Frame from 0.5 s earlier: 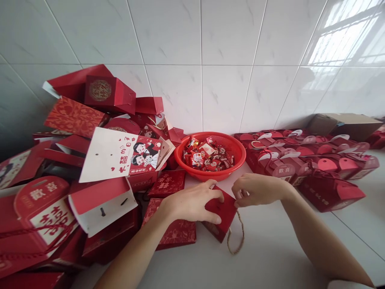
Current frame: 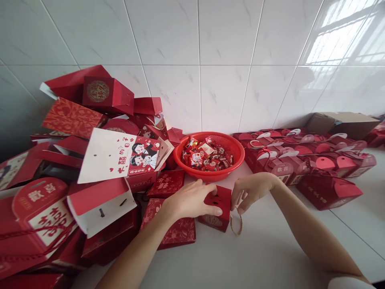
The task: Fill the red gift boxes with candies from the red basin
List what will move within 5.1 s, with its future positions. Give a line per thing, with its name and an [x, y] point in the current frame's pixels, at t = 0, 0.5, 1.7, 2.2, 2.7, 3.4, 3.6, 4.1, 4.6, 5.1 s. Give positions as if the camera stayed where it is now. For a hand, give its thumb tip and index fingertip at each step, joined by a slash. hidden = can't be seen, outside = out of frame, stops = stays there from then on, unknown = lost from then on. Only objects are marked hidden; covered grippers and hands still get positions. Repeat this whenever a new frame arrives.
small red gift box with twine handles: [217, 210] [213, 205] outside [371, 187] [356, 186] [338, 185] stops
red floral gift box with gold lettering: [170, 225] [170, 225] [170, 225] [170, 225] [170, 225] [165, 227] [166, 226] [178, 221] [206, 208] [203, 214]
left hand: [223, 212]/[215, 197] [224, 188]/[215, 189] [209, 184]/[214, 165] [208, 184]/[212, 169] [198, 177]/[202, 162] [188, 171]/[191, 158] [188, 173]/[192, 161] [199, 186]/[203, 187] [212, 190]/[211, 192] [202, 203]/[209, 189]
right hand: [240, 218]/[234, 216] [230, 177]/[225, 173] outside [376, 152]/[384, 154] unknown

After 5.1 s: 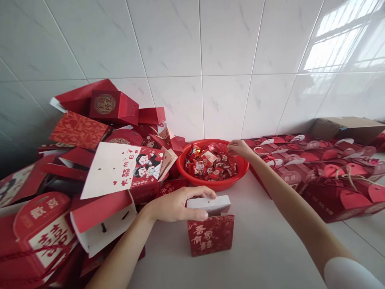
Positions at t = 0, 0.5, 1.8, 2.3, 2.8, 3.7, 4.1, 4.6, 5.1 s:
handful of red wrapped candies: hidden hidden [213, 154] [230, 155] [234, 157] [238, 156] [240, 154] [240, 152] [225, 153]
left hand: [209, 218]/[216, 201] [212, 222]/[218, 201] [212, 165]/[210, 158] [219, 158]/[220, 159] [221, 171]/[218, 168] [226, 163]/[230, 162] unknown
right hand: [223, 149]/[227, 151] [216, 159]/[219, 157] [213, 155]/[214, 152] [225, 145]/[228, 148] [227, 145]/[229, 147] [233, 145]/[235, 146] [237, 145]/[238, 147] [237, 141]/[239, 144] [222, 153]/[223, 149]

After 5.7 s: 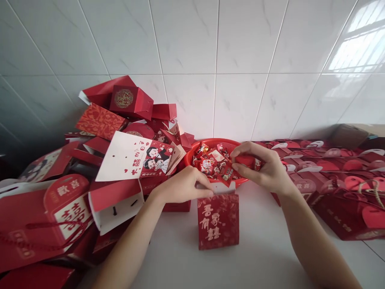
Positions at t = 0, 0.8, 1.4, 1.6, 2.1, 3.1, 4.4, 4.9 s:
red floral gift box with gold lettering: [218, 218] [215, 197] [215, 197] [215, 198] [216, 196] [216, 199] hidden hidden
handful of red wrapped candies: [245, 162] [222, 172] [217, 174] [221, 177] hidden hidden hidden hidden
left hand: [215, 195]/[217, 198] [212, 195]/[216, 179] [212, 196]/[219, 178] [213, 197]/[217, 183] [212, 183]/[216, 182] [208, 188]/[210, 190] [211, 181]/[215, 179] [178, 157]/[186, 154]
right hand: [234, 163]/[235, 160] [210, 173]/[213, 168] [211, 162]/[207, 168] [217, 158]/[203, 166] [225, 157]/[215, 150] [226, 188]/[233, 186] unknown

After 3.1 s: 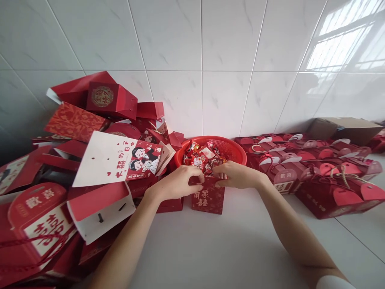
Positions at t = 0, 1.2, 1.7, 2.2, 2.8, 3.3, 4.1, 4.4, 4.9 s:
cream and red gift box with cartoon couple: [119, 158] [119, 158] [119, 158] [123, 160] [199, 197] [203, 203] [212, 205] [217, 208] [216, 207]
left hand: [199, 185]/[201, 186] [201, 178]/[205, 176] [165, 155]/[173, 152] [109, 155]/[103, 149] [186, 166]/[185, 171] [212, 199]/[204, 193] [206, 179]/[203, 181] [207, 188]/[203, 191] [206, 159]/[204, 158]

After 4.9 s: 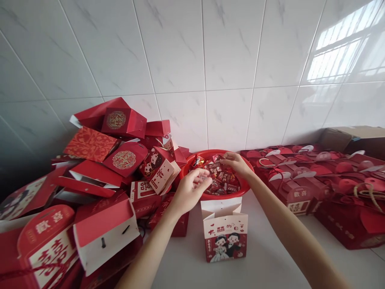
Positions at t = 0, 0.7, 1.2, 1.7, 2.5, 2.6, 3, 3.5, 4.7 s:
handful of red wrapped candies: [202, 178] [202, 164] [198, 162] [198, 162] [200, 165] stops
left hand: [212, 178]/[210, 175] [210, 162]/[208, 164] [204, 161]/[203, 163] [204, 161]/[204, 164] [210, 160]/[206, 162] [213, 163]/[208, 163] [210, 162]/[205, 162] [207, 160]/[204, 163] [203, 164]/[202, 162]
right hand: [218, 161]/[225, 162] [219, 165]/[224, 166] [227, 194]/[228, 188] [227, 179]/[217, 174] [209, 168]/[212, 166] [209, 169]/[212, 166] [216, 163]/[216, 166] [221, 166]/[221, 164] [223, 174]/[221, 175]

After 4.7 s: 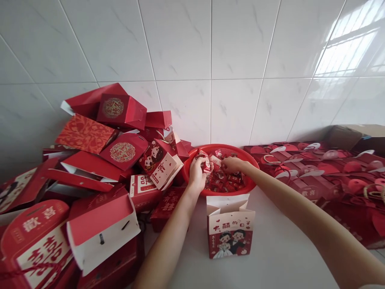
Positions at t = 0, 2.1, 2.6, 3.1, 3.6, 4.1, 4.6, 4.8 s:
left hand: [207, 159]/[206, 158] [207, 156]/[203, 156] [199, 155]/[197, 155] [202, 153]/[202, 154] [197, 158]/[196, 154] stops
right hand: [226, 170]/[224, 171] [205, 153]/[208, 155] [201, 180]/[210, 174] [208, 167]/[217, 166] [216, 153]/[215, 150] [217, 176]/[216, 175] [222, 162]/[219, 162] [222, 157]/[215, 151]

